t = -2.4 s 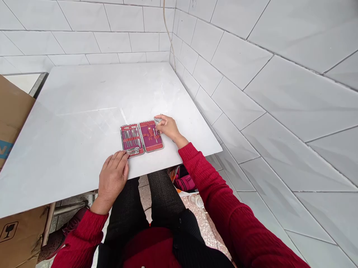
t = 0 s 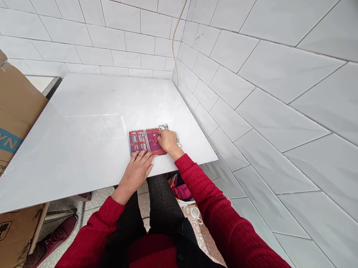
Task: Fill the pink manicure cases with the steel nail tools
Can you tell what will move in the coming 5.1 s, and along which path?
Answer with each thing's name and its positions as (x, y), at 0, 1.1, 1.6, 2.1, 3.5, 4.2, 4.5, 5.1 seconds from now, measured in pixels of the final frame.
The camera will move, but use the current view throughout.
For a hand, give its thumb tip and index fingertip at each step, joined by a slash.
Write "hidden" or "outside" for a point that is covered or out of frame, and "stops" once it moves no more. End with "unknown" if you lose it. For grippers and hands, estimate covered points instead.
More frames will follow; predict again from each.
large steel nail clipper: (157, 141) (178, 134) (177, 134) (177, 134) hidden hidden hidden hidden
medium steel nail clipper: hidden (168, 127) (168, 127) (168, 127) (168, 127) (171, 127) (173, 128) (160, 131)
right hand: (159, 136)/(158, 137) (179, 137)/(177, 134) (177, 136)/(177, 135) (178, 136)/(177, 136) (168, 130)/(170, 130) (172, 131)/(170, 131) (172, 132)/(172, 131) (159, 133)/(158, 123)

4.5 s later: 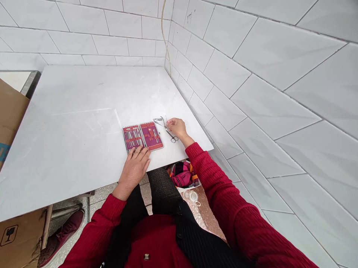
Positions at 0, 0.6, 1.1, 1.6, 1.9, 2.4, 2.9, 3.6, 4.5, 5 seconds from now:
medium steel nail clipper: (167, 121) (155, 126) (157, 130) stops
left hand: (149, 160)/(152, 152) (149, 159)/(152, 152) (149, 159)/(151, 152) (149, 160)/(152, 152) (149, 159)/(152, 152) (149, 159)/(152, 151) (149, 159)/(152, 152) (149, 159)/(153, 151) (149, 160)/(152, 152) (131, 160)/(134, 153)
right hand: (167, 125)/(166, 125) (154, 128)/(152, 117) (156, 125)/(151, 120) (153, 126)/(149, 121) (154, 128)/(150, 122) (155, 128)/(151, 125) (157, 125)/(154, 121) (176, 140)/(176, 138) (172, 143)/(174, 145) (174, 143)/(174, 144)

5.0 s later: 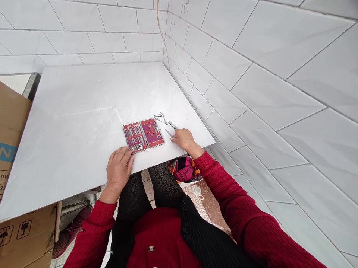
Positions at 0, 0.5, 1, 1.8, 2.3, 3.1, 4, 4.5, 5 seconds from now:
large steel nail clipper: (173, 126) (173, 126) (173, 125) (165, 133) (151, 139) (148, 137) (148, 134) stops
right hand: (175, 138)/(175, 139) (173, 138)/(174, 140) (176, 132)/(175, 130) (169, 139)/(169, 140) (153, 144)/(156, 145) (151, 139)/(152, 139) (150, 137)/(152, 137) (146, 139)/(146, 135) (148, 140)/(144, 134)

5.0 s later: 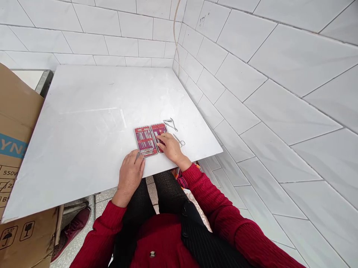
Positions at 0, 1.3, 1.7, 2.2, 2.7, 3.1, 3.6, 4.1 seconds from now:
steel cuticle nipper: (168, 123) (168, 123) (169, 121) (170, 120) (164, 123) (163, 129) stops
left hand: (144, 160)/(144, 157) (143, 160)/(145, 156) (143, 160)/(145, 156) (159, 131)/(160, 131) (161, 130)/(160, 133) (163, 129)/(164, 132) (160, 127)/(161, 126) (158, 130)/(160, 131)
right hand: (158, 144)/(154, 138) (165, 133)/(162, 129) (173, 123)/(174, 123) (174, 120)/(173, 115) (166, 120)/(162, 111) (163, 123)/(159, 115) (162, 124)/(159, 122) (165, 120)/(162, 122)

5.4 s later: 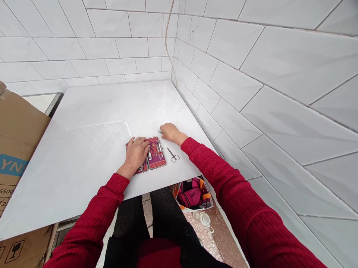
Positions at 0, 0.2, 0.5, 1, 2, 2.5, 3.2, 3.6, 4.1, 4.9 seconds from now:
small steel nail clipper: (161, 132) (160, 133) (158, 136) (153, 141) (152, 147) (156, 149) stops
small steel scissors: (173, 156) (173, 156) (173, 156) (173, 156) (173, 156) (172, 157) (174, 160) (174, 161) (174, 161) (176, 164)
left hand: (148, 145)/(151, 146) (148, 145)/(151, 146) (148, 146)/(152, 147) (148, 146)/(153, 147) (148, 148)/(151, 146) (143, 165)/(146, 163) (148, 172)/(152, 169) (139, 177)/(143, 172) (129, 180)/(133, 174) (130, 180)/(133, 173)
right hand: (164, 134)/(163, 134) (164, 135)/(163, 134) (159, 136)/(159, 135) (156, 141)/(153, 140) (151, 143)/(152, 145) (171, 149)/(171, 150) (179, 161)/(180, 162) (178, 164)/(180, 162) (178, 164)/(180, 165) (180, 167)/(177, 163)

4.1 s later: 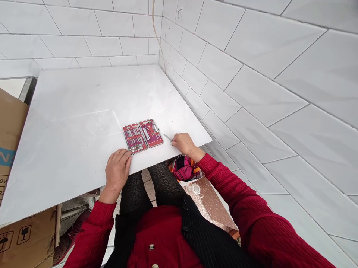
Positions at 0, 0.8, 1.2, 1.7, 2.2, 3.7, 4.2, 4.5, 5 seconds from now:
small steel scissors: (169, 139) (172, 141) (172, 147) (175, 144) (156, 141) (153, 143) (153, 140) (153, 138) (152, 137)
right hand: (173, 142)/(174, 143) (175, 144)/(172, 141) (173, 157)/(171, 147) (179, 148)/(173, 144) (158, 150)/(154, 145) (153, 153)/(151, 149) (153, 151)/(151, 147) (151, 149)/(150, 145) (149, 148)/(149, 141)

